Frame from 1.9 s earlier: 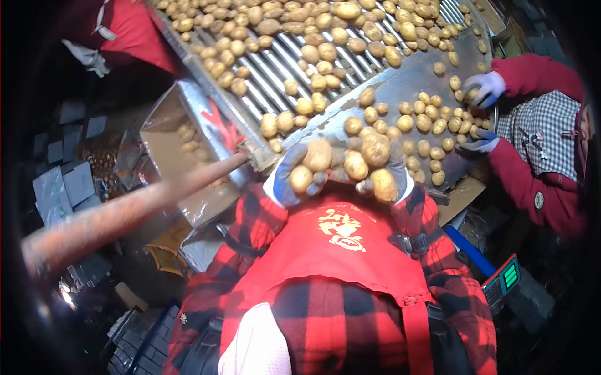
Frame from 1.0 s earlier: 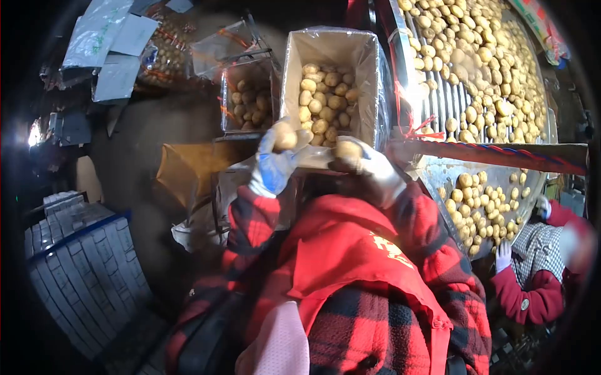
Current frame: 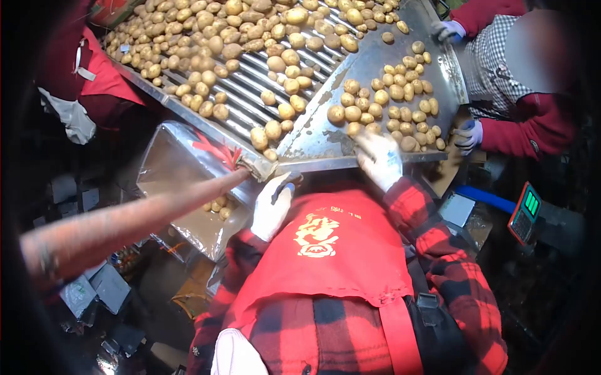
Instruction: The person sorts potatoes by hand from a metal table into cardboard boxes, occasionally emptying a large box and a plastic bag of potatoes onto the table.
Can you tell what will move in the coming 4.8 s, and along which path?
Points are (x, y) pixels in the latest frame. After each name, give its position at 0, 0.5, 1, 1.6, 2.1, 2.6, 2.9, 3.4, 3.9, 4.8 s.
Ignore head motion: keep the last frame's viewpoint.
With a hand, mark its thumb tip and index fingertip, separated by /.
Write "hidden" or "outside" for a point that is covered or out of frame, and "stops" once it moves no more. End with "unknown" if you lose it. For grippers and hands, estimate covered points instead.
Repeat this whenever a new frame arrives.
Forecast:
handful of potatoes: hidden hidden hidden (334, 136) (354, 141) (346, 141) (341, 139) (319, 143) (235, 240) hidden
yellow potato: hidden hidden hidden hidden hidden hidden hidden (397, 52) (255, 227) hidden
left hand: (288, 188)/(294, 175) (321, 122)/(332, 120) (304, 128)/(316, 124) (328, 121)/(340, 112) (360, 117)/(369, 111) (338, 122)/(355, 120) (332, 118)/(348, 114) (304, 123)/(323, 116) (251, 234)/(232, 210) (313, 135)/(326, 137)
right hand: (361, 154)/(359, 136) (365, 80)/(359, 78) (379, 111)/(377, 93) (359, 132)/(349, 100) (410, 94)/(407, 81) (376, 53)/(363, 54) (395, 51)/(396, 41) (394, 54)/(391, 44) (233, 218)/(233, 232) (343, 84)/(336, 77)

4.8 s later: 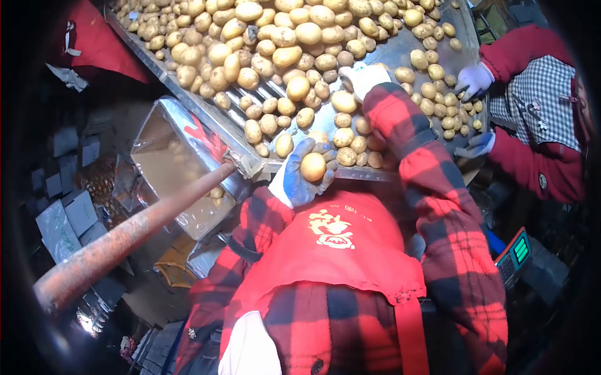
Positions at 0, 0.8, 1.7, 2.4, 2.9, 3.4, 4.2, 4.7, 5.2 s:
yellow potato: (313, 167) (297, 116) hidden hidden hidden hidden hidden hidden hidden
handful of potatoes: (346, 100) (389, 77) hidden hidden hidden hidden hidden hidden hidden
handful of potatoes: hidden hidden hidden (282, 203) (300, 171) (304, 120) (254, 199) hidden hidden
left hand: (306, 143)/(320, 147) (295, 92)/(298, 80) (222, 231)/(228, 216) (282, 183)/(296, 172) (292, 153)/(319, 143) (279, 103)/(311, 92) (233, 172)/(268, 153) (237, 210)/(229, 191) (257, 182)/(258, 172)
right hand: (353, 87)/(348, 77) (407, 69)/(382, 63) (268, 178)/(264, 157) (313, 140)/(305, 134) (413, 59)/(419, 40) (345, 12)/outside (312, 158)/(288, 150) (231, 219)/(229, 196) (316, 78)/(310, 53)

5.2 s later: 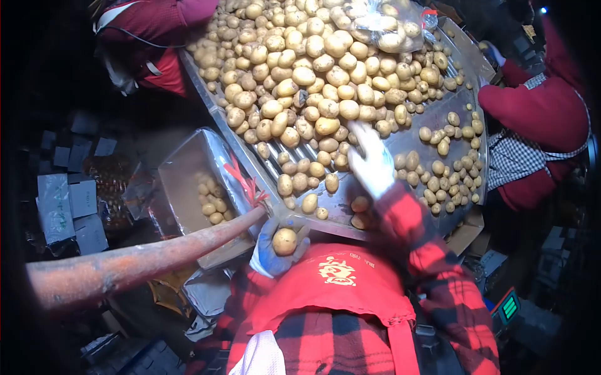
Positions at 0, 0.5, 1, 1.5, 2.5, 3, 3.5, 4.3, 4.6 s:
handful of potatoes: (285, 241) (325, 188) (321, 168) (330, 179) (311, 183) (272, 246) (206, 250) (158, 270) (165, 264)
handful of potatoes: hidden hidden hidden hidden (363, 104) (332, 233) (244, 244) (205, 243) (213, 247)
left hand: (285, 228)/(286, 220) (323, 173)/(334, 162) (312, 153)/(337, 141) (304, 165)/(321, 154) (283, 164)/(315, 153) (253, 239)/(279, 227) (195, 238)/(207, 229) (144, 265)/(148, 255) (160, 269)/(155, 250)
right hand: (352, 150)/(351, 128) (360, 156)/(356, 131) (359, 127)/(359, 118) (332, 57)/(327, 39) (363, 92)/(348, 82) (333, 240)/(317, 211) (241, 255)/(222, 230) (202, 242)/(200, 225) (212, 249)/(205, 236)

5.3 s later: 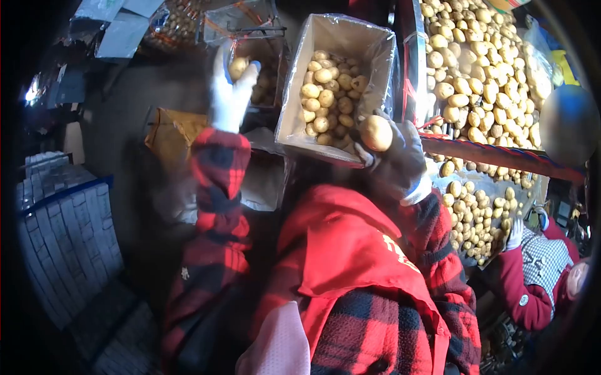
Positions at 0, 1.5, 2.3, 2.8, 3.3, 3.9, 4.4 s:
handful of potatoes: hidden hidden (498, 155) (481, 141) (473, 151) (436, 187) (344, 130)
yellow potato: hidden hidden hidden hidden (501, 133) (461, 211) (407, 143)
left hand: (262, 70)/(243, 44) (470, 172)/(467, 169) (498, 143)/(508, 152) (483, 130)/(490, 137) (470, 128)/(482, 140) (444, 159)/(456, 174) (376, 137)/(369, 112)
right hand: (397, 135)/(381, 117) (476, 128)/(473, 118) (497, 158)/(502, 138) (498, 146)/(495, 135) (499, 141)/(506, 120) (474, 204)/(460, 193) (418, 134)/(402, 115)

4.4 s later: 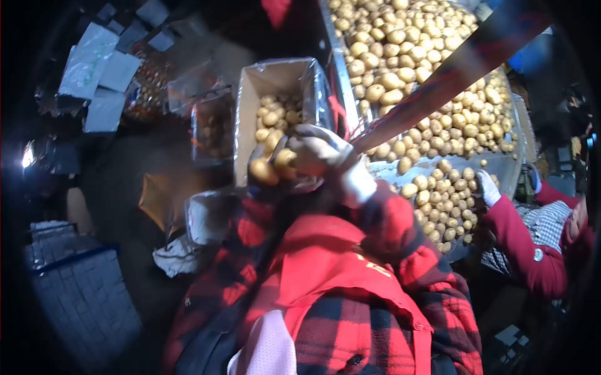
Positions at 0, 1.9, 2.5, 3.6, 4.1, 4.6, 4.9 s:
handful of potatoes: hidden (409, 157) (423, 140) (413, 134) (371, 186) hidden hidden
yellow potato: hidden hidden hidden (421, 71) (443, 179) hidden hidden
left hand: (297, 159)/(292, 139) (415, 154)/(415, 151) (434, 127)/(433, 121) (397, 112)/(415, 118) (360, 165)/(382, 171) (290, 155)/(305, 155) (370, 185)/(380, 192)
right hand: (308, 144)/(299, 133) (387, 91)/(381, 77) (433, 57)/(428, 50) (422, 81)/(416, 73) (455, 173)/(434, 168) (379, 165)/(380, 151) (390, 205)/(394, 183)

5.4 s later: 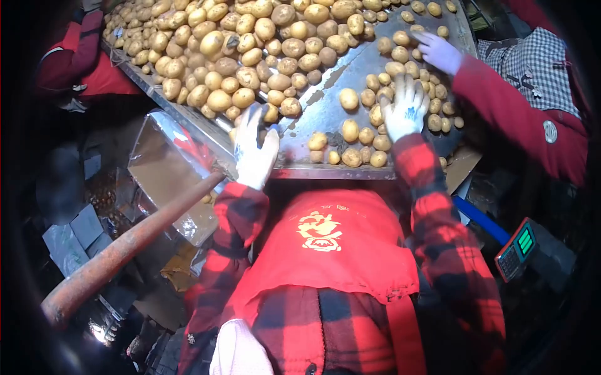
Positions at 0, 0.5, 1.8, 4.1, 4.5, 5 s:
left hand: (278, 132)/(268, 110) (343, 169)/(348, 150) (283, 154)/(292, 135) (142, 194)/(142, 181) (233, 214)/(237, 203) (331, 159)/(324, 127)
right hand: (377, 102)/(388, 78) (390, 75)/(402, 53) (354, 112)/(356, 94) (269, 197)/(261, 175) (344, 181)/(345, 154) (385, 147)/(385, 123)

